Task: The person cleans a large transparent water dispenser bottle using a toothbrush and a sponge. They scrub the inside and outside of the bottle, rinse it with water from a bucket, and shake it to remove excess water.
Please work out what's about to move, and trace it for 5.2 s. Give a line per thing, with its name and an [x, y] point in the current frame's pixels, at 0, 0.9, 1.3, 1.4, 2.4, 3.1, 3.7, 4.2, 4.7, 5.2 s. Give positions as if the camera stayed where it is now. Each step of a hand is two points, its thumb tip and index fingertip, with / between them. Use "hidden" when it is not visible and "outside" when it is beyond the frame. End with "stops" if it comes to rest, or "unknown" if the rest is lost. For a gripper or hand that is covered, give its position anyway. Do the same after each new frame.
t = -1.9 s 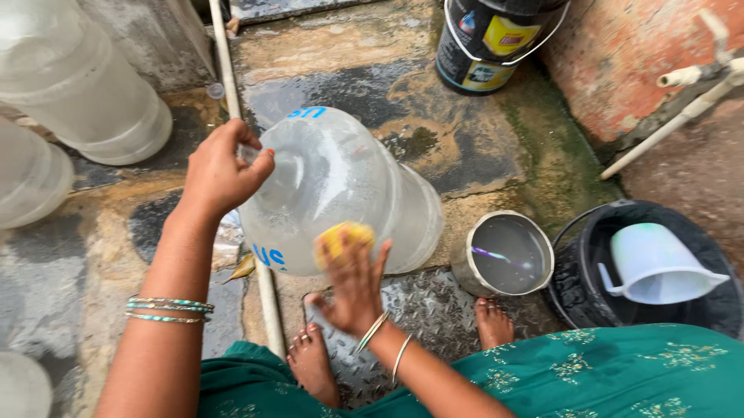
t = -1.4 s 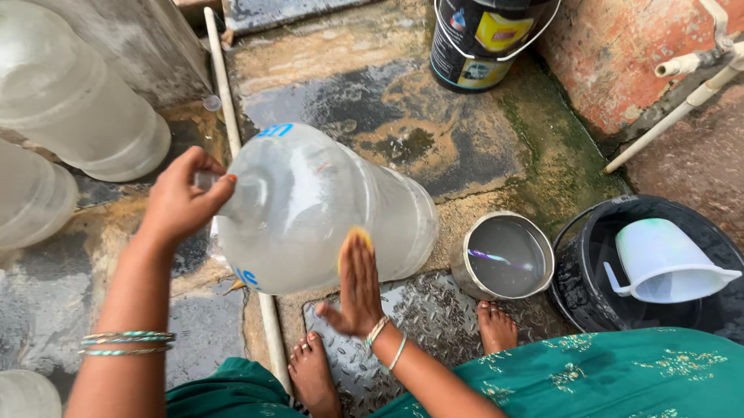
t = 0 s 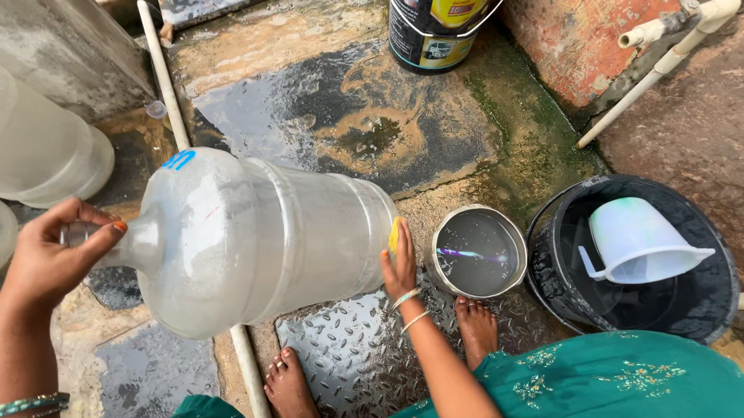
large clear water bottle with blue lettering: [260, 238] [249, 236] [248, 236] [251, 238] [262, 245] [260, 242] [263, 238] [262, 245] [261, 252] [263, 256]
yellow sponge: [395, 236] [385, 242] [388, 236] [385, 238] [315, 226] [381, 243] [390, 217] [395, 239] [309, 186] [292, 195]
left hand: [121, 230]/[112, 232] [104, 229]/[95, 238] [98, 235]/[90, 241] [94, 235]/[87, 241] [109, 231]/[96, 239] [109, 221]/[96, 230] [117, 223]/[90, 224] [125, 223]/[99, 228] [132, 221]/[108, 227] [148, 222]/[117, 221]
right hand: [387, 250]/[402, 221] [367, 257]/[395, 224] [410, 222]/[385, 217] [422, 225]/[382, 223] [316, 267]/[327, 214] [363, 262]/[390, 229] [385, 225]/[392, 204] [375, 252]/[400, 223] [326, 168]/[302, 176] [303, 194]/[292, 176]

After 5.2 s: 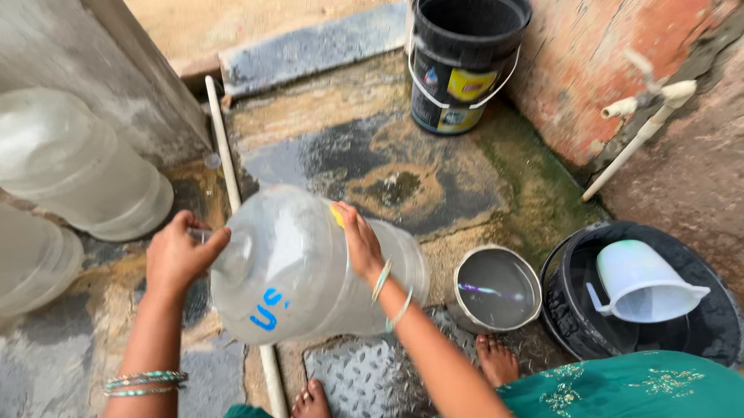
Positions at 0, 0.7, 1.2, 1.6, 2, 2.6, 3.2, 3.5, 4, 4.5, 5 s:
large clear water bottle with blue lettering: [312, 266] [317, 257] [317, 257] [318, 249] [314, 250] [318, 243] [321, 246] [311, 247] [309, 247] [311, 256] [305, 251]
yellow sponge: [338, 216] [335, 194] [340, 193] [327, 263] [271, 275] [354, 282] [363, 241] [415, 239] [409, 251] [425, 244] [351, 249]
left hand: [229, 232]/[203, 232] [247, 223]/[221, 222] [257, 221]/[231, 213] [258, 218]/[230, 207] [256, 215]/[242, 216] [243, 220]/[227, 220] [232, 227]/[218, 225] [214, 234]/[202, 233] [208, 234]/[197, 237] [204, 236]/[194, 239] [193, 233]/[183, 241]
right hand: [349, 214]/[337, 202] [351, 193]/[332, 184] [355, 192]/[345, 175] [297, 320]/[310, 268] [242, 359]/[262, 281] [321, 342]/[344, 277] [356, 287]/[361, 238] [410, 240]/[418, 223] [397, 253]/[416, 240] [443, 231]/[416, 231] [337, 293]/[350, 245]

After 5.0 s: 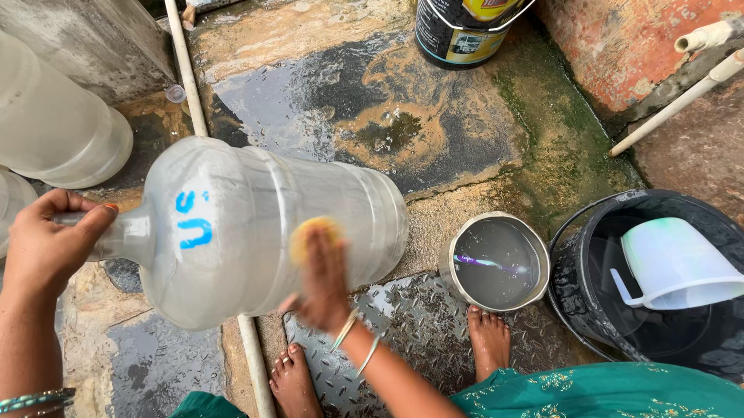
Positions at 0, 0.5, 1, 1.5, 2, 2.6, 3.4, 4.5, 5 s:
large clear water bottle with blue lettering: [265, 230] [266, 231] [270, 237] [266, 238] [263, 244] [268, 242] [254, 252] [278, 266] [225, 256]
yellow sponge: [314, 239] [409, 247] [298, 216] [369, 220] [406, 218] [397, 232] [281, 174] hidden [292, 223]
left hand: [109, 212]/[97, 222] [106, 211]/[93, 223] [111, 206]/[96, 213] [112, 209]/[96, 213] [113, 212]/[103, 216] [126, 205]/[113, 204] [124, 200]/[118, 200] [188, 188]/[171, 189] [164, 240]/[140, 210]
right hand: [293, 297]/[315, 232] [441, 236]/[395, 231] [304, 295]/[297, 221] [347, 256]/[364, 211] [425, 212]/[412, 203] [387, 243]/[400, 218] [293, 151]/[289, 148] [156, 344]/[152, 291] [291, 265]/[306, 191]

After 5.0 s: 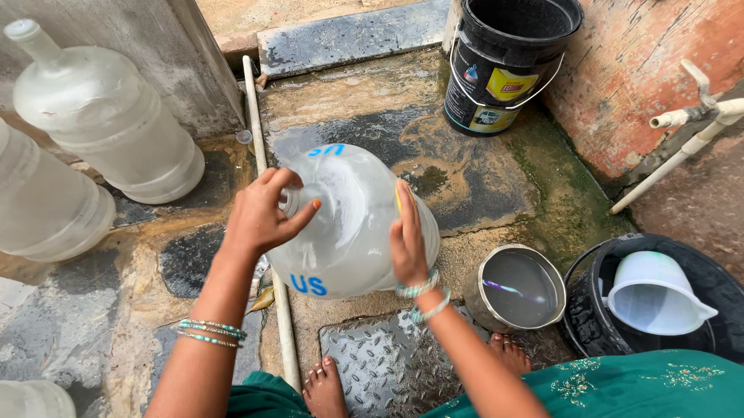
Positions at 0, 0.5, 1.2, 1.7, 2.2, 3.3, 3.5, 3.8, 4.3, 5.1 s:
large clear water bottle with blue lettering: [349, 221] [369, 220] [379, 228] [347, 231] [344, 239] [313, 268] [312, 254] [315, 243] [317, 233] [325, 224]
yellow sponge: [399, 200] [418, 168] [425, 246] [438, 226] [425, 227] [429, 310] [420, 301] [418, 280] [413, 243] [409, 201]
left hand: [316, 204]/[299, 185] [359, 168]/[325, 162] [324, 172]/[294, 166] [268, 198]/[243, 194] [259, 204]/[242, 195] [304, 231]/[278, 219] [380, 237]/[351, 206] [379, 223]/[352, 195] [373, 211]/[348, 188] [376, 211]/[352, 187]
right hand: [397, 227]/[401, 185] [384, 205]/[399, 169] [388, 303]/[418, 248] [440, 224]/[431, 212] [427, 219]/[422, 221] [405, 243]/[410, 239] [411, 279]/[417, 264] [420, 297]/[419, 298] [423, 234]/[398, 238] [426, 216]/[397, 212]

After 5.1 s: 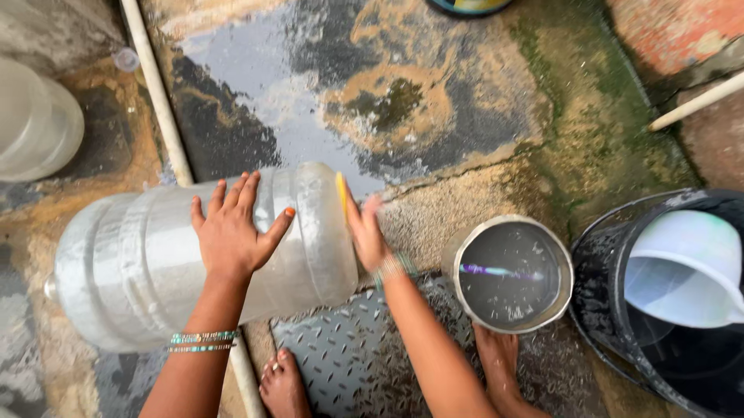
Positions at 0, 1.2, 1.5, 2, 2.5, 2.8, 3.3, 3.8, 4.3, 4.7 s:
large clear water bottle with blue lettering: [207, 255] [193, 284] [197, 288] [195, 283] [208, 272] [208, 272] [223, 283] [254, 298] [286, 303] [292, 300]
yellow sponge: [343, 195] [463, 233] [326, 325] [296, 236] [287, 246] [281, 251] [271, 261] [316, 256] [150, 363] [215, 318]
left hand: [291, 216]/[252, 177] [291, 240]/[248, 197] [292, 236]/[251, 196] [279, 222]/[253, 190] [279, 231]/[257, 194] [275, 213]/[256, 183] [257, 216]/[264, 205] [156, 285]/[109, 278] [179, 301]/[150, 286] [186, 283]/[159, 271]
right hand: [376, 208]/[340, 191] [456, 225]/[459, 218] [307, 343]/[336, 303] [308, 266]/[310, 231] [335, 159]/[317, 171] [377, 233]/[351, 238] [276, 291]/[281, 247] [313, 255]/[348, 204] [194, 370]/[194, 308] [233, 339]/[258, 277]

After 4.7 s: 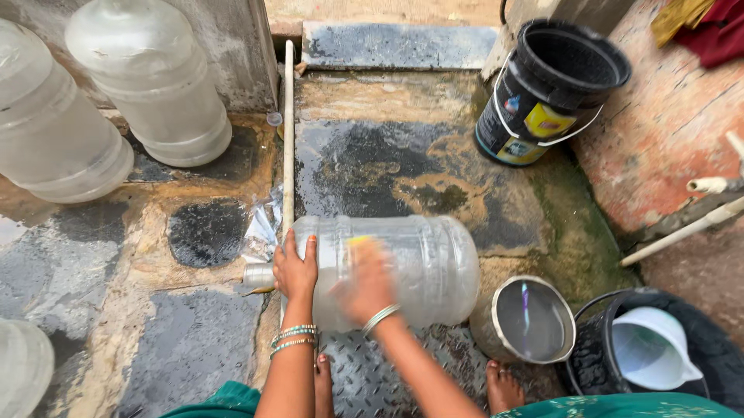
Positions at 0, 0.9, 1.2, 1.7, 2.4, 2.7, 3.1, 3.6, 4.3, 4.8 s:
large clear water bottle with blue lettering: [378, 273] [374, 273] [383, 270] [386, 265] [381, 255] [388, 256] [384, 252] [386, 253] [392, 255] [420, 154]
yellow sponge: [360, 246] [461, 218] [333, 255] [354, 262] [480, 245] [438, 215] [436, 236] [379, 274] [448, 331] [448, 331]
left hand: [313, 239]/[289, 230] [308, 247]/[280, 249] [309, 242]/[283, 243] [311, 238]/[287, 240] [312, 250]/[284, 246] [319, 239]/[291, 235] [318, 234]/[292, 231] [318, 235]/[292, 231] [261, 262]/[248, 273] [201, 161]/[197, 165]
right hand: [336, 286]/[366, 246] [435, 225]/[468, 217] [315, 295]/[337, 252] [334, 313]/[356, 270] [459, 236]/[484, 242] [411, 236]/[436, 218] [448, 235]/[442, 226] [385, 279]/[385, 271] [498, 238]/[494, 245] [595, 139]/[579, 134]

